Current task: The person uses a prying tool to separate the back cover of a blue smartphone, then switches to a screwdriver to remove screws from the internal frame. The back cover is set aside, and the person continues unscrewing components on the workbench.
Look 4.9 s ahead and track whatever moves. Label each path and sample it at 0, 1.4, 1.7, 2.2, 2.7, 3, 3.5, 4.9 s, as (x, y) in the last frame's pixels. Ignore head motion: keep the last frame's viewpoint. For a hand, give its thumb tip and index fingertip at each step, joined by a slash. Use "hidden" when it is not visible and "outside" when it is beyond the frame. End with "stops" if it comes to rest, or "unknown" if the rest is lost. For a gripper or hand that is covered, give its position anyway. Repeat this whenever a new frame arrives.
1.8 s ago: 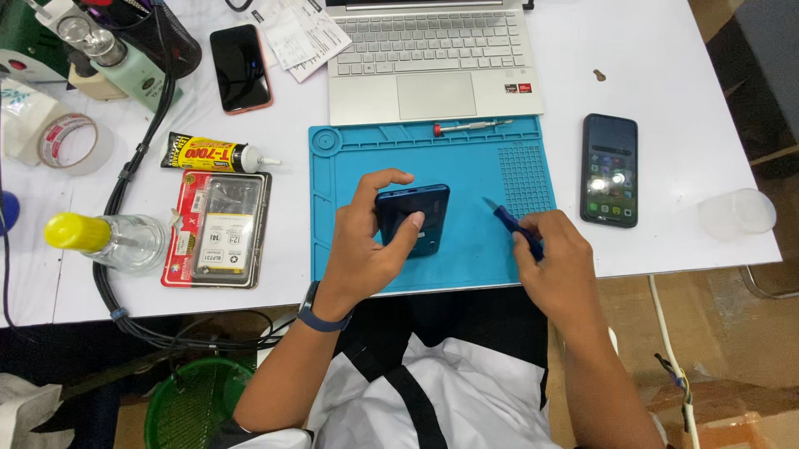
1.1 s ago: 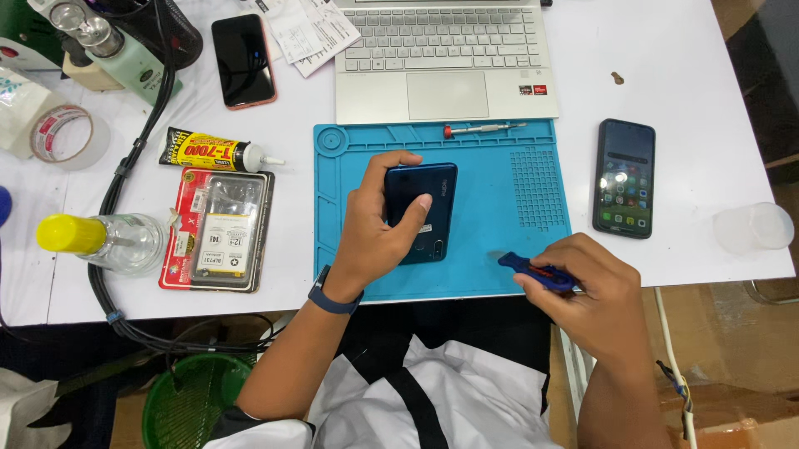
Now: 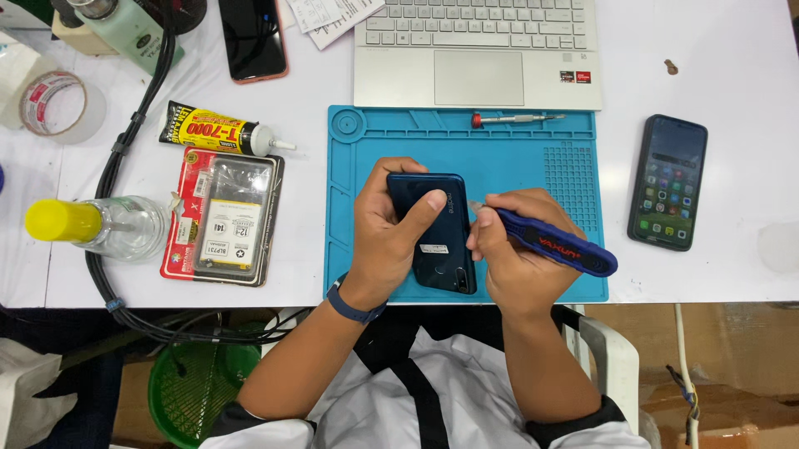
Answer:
blue smartphone: (434, 231) (433, 228) (434, 232) (436, 236) (435, 237) (435, 238) (441, 239) (472, 242)
blue-handled prying tool: (548, 239) (498, 273) (535, 248) (549, 219) (547, 215) (545, 219) (549, 230) (561, 262)
left hand: (439, 195)/(424, 178) (439, 200)/(422, 187) (435, 200)/(419, 188) (439, 201)/(424, 189) (443, 199)/(429, 187) (444, 199)/(428, 187) (450, 201)/(435, 190) (470, 260)/(470, 212)
right hand: (482, 209)/(491, 206) (477, 208)/(475, 205) (473, 202)/(479, 205) (478, 205)/(482, 202) (479, 207)/(479, 203) (479, 209)/(479, 207) (485, 220)/(487, 216) (503, 237)/(508, 236)

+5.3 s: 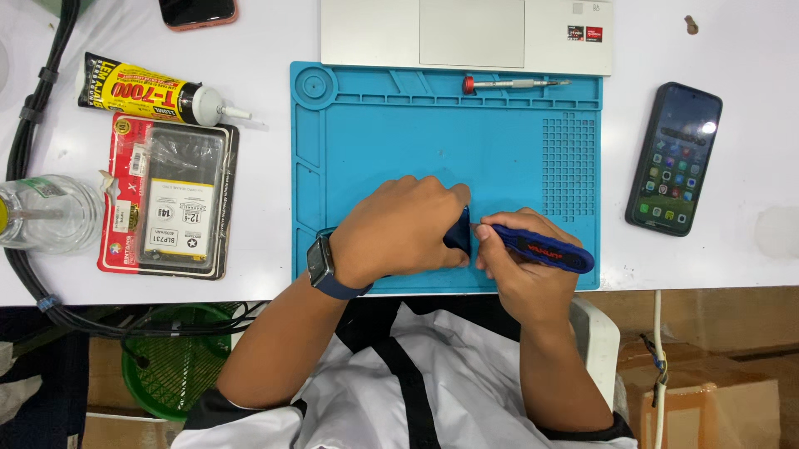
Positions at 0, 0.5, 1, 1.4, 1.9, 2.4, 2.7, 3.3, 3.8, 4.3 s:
blue smartphone: (457, 233) (456, 233) (454, 236) (451, 249) (452, 252) (452, 255) (454, 256) (452, 254) (454, 255) (456, 247)
blue-handled prying tool: (537, 248) (499, 272) (536, 231) (536, 222) (533, 227) (533, 233) (534, 237) (534, 257) (535, 267) (541, 297)
left hand: (457, 252)/(454, 198) (460, 251)/(447, 209) (461, 256)/(446, 214) (461, 292)/(459, 211) (459, 294)/(462, 217) (461, 296)/(458, 225) (464, 299)/(455, 229) (465, 297)/(456, 230) (465, 296)/(453, 232) (467, 283)/(464, 214)
right hand: (480, 223)/(480, 223) (480, 226)/(471, 223) (473, 222)/(474, 218) (488, 224)/(483, 222) (480, 229)/(479, 235) (479, 236)/(477, 242) (478, 239)/(478, 246) (476, 260)/(476, 266) (477, 262)/(475, 271) (487, 295)/(482, 299)

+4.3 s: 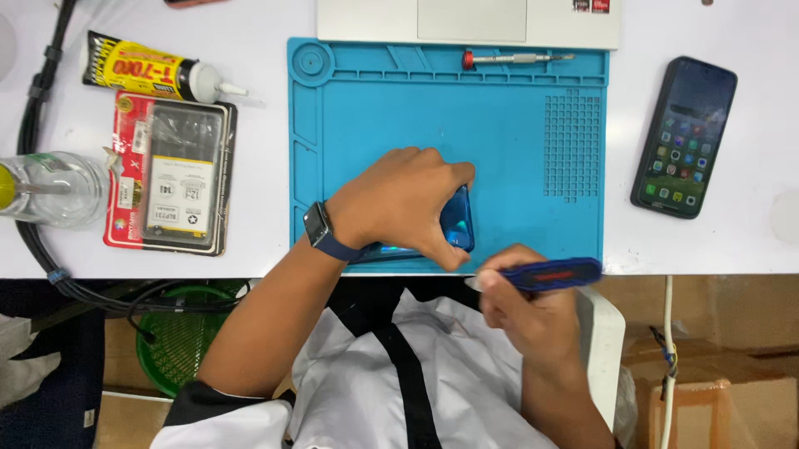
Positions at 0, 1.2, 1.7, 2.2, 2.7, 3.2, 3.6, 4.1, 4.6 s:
blue smartphone: (454, 224) (455, 223) (478, 224) (448, 216) (440, 216) (446, 224) (450, 223) (452, 217) (451, 216)
blue-handled prying tool: (539, 276) (536, 259) (615, 327) (573, 320) (562, 295) (587, 262) (577, 257) (586, 250) (549, 262)
left hand: (464, 260)/(463, 192) (467, 262)/(457, 196) (527, 261)/(475, 203) (502, 235)/(466, 230) (472, 228)/(436, 219) (475, 243)/(440, 229) (468, 243)/(441, 229) (468, 228)/(446, 223) (464, 229)/(444, 221)
right hand: (485, 273)/(481, 277) (483, 223)/(477, 233) (522, 270)/(522, 252) (475, 260)/(480, 244) (460, 247)/(462, 239) (495, 246)/(494, 231) (486, 237)/(486, 228) (511, 246)/(496, 213) (480, 234)/(475, 225)

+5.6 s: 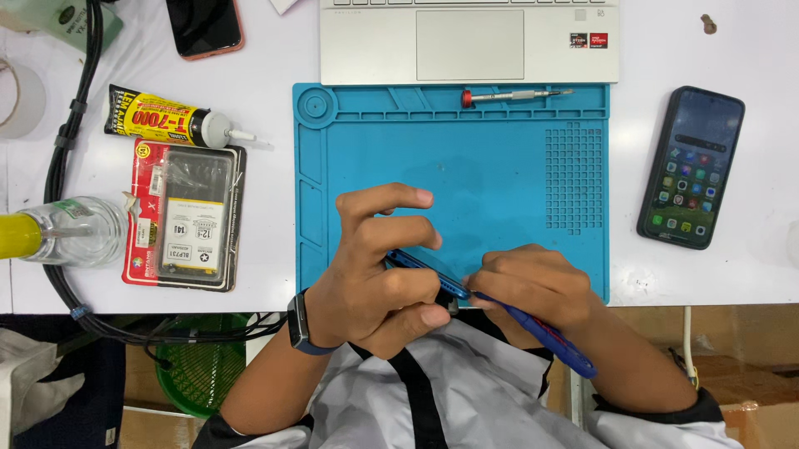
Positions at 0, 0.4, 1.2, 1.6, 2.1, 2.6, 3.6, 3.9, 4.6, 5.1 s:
blue smartphone: (428, 272) (436, 269) (443, 258) (432, 248) (396, 225) (395, 222) (417, 272) (419, 274) (409, 266) (407, 266)
blue-handled prying tool: (537, 329) (537, 331) (523, 323) (545, 323) (508, 267) (496, 254) (533, 384) (520, 389) (527, 409) (499, 390)
left hand: (434, 309)/(428, 292) (437, 297)/(434, 286) (447, 293)/(443, 274) (444, 292)/(424, 264) (344, 271)/(406, 232) (390, 273)/(405, 207) (446, 287)/(436, 274) (457, 293)/(449, 284) (446, 291)/(436, 287) (446, 290)/(437, 284)
right hand: (473, 295)/(470, 285) (469, 294)/(473, 289) (466, 284)/(470, 282) (490, 307)/(473, 275) (445, 263)/(433, 248) (433, 256)/(421, 249) (460, 316)/(463, 308) (472, 321)/(473, 318) (461, 336)/(460, 326) (456, 330)/(451, 320)

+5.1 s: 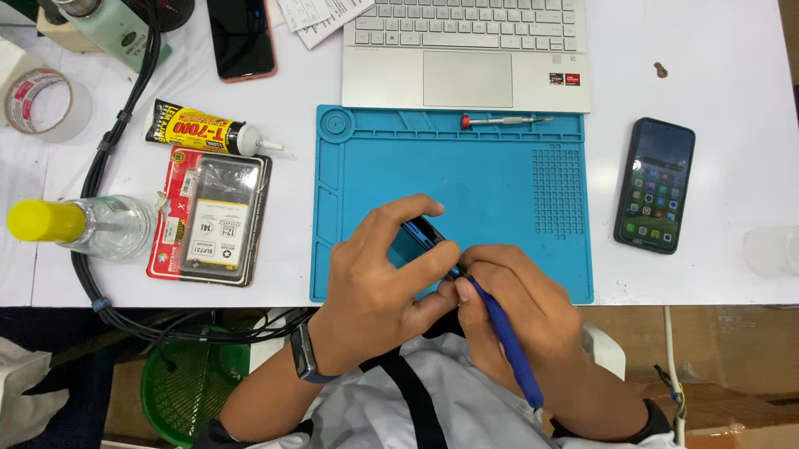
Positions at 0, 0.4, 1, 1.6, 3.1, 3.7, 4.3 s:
blue smartphone: (423, 242) (421, 248) (425, 245) (418, 252) (409, 254) (404, 261) (401, 261)
blue-handled prying tool: (503, 334) (495, 348) (490, 350) (480, 363) (470, 365) (457, 364) (455, 365)
left hand: (456, 262)/(449, 256) (444, 274)/(439, 258) (443, 274)/(440, 259) (444, 278)/(431, 272) (429, 278)/(425, 275) (437, 302)/(429, 278) (435, 288)/(423, 279)
right hand: (467, 284)/(461, 283) (461, 296)/(457, 285) (463, 295)/(461, 288) (453, 306)/(449, 298) (445, 311)/(446, 298) (430, 323)/(441, 302) (428, 325)/(441, 308)

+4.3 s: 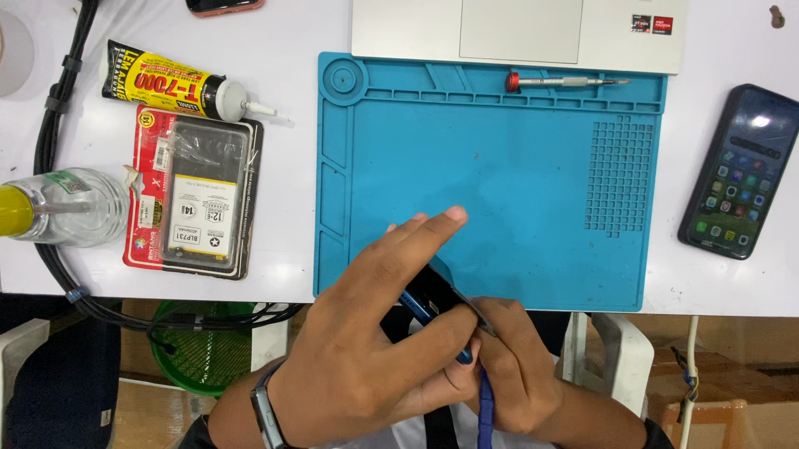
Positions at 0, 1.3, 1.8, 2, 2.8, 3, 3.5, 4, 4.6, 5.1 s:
blue smartphone: (431, 299) (440, 286) (441, 286) (438, 288) (420, 275) (405, 259) (445, 296) (439, 294) stops
blue-handled prying tool: (486, 405) (477, 389) (475, 380) (479, 372) (543, 362) (521, 344) (592, 379) (557, 340) (544, 337) (530, 339)
left hand: (479, 350)/(458, 322) (467, 325)/(458, 307) (461, 319)/(456, 312) (464, 322)/(459, 311) (389, 308)/(438, 306) (356, 337)/(409, 287) (392, 304)/(438, 320) (405, 332)/(430, 314) (412, 336)/(422, 318) (418, 352)/(425, 316)
right hand: (455, 354)/(470, 328) (461, 325)/(464, 311) (464, 322)/(466, 316) (457, 316)/(459, 296) (492, 338)/(482, 311) (464, 321)/(457, 301) (532, 361)/(517, 337) (493, 300)/(488, 288) (483, 285)/(482, 276) (469, 293)/(478, 275)

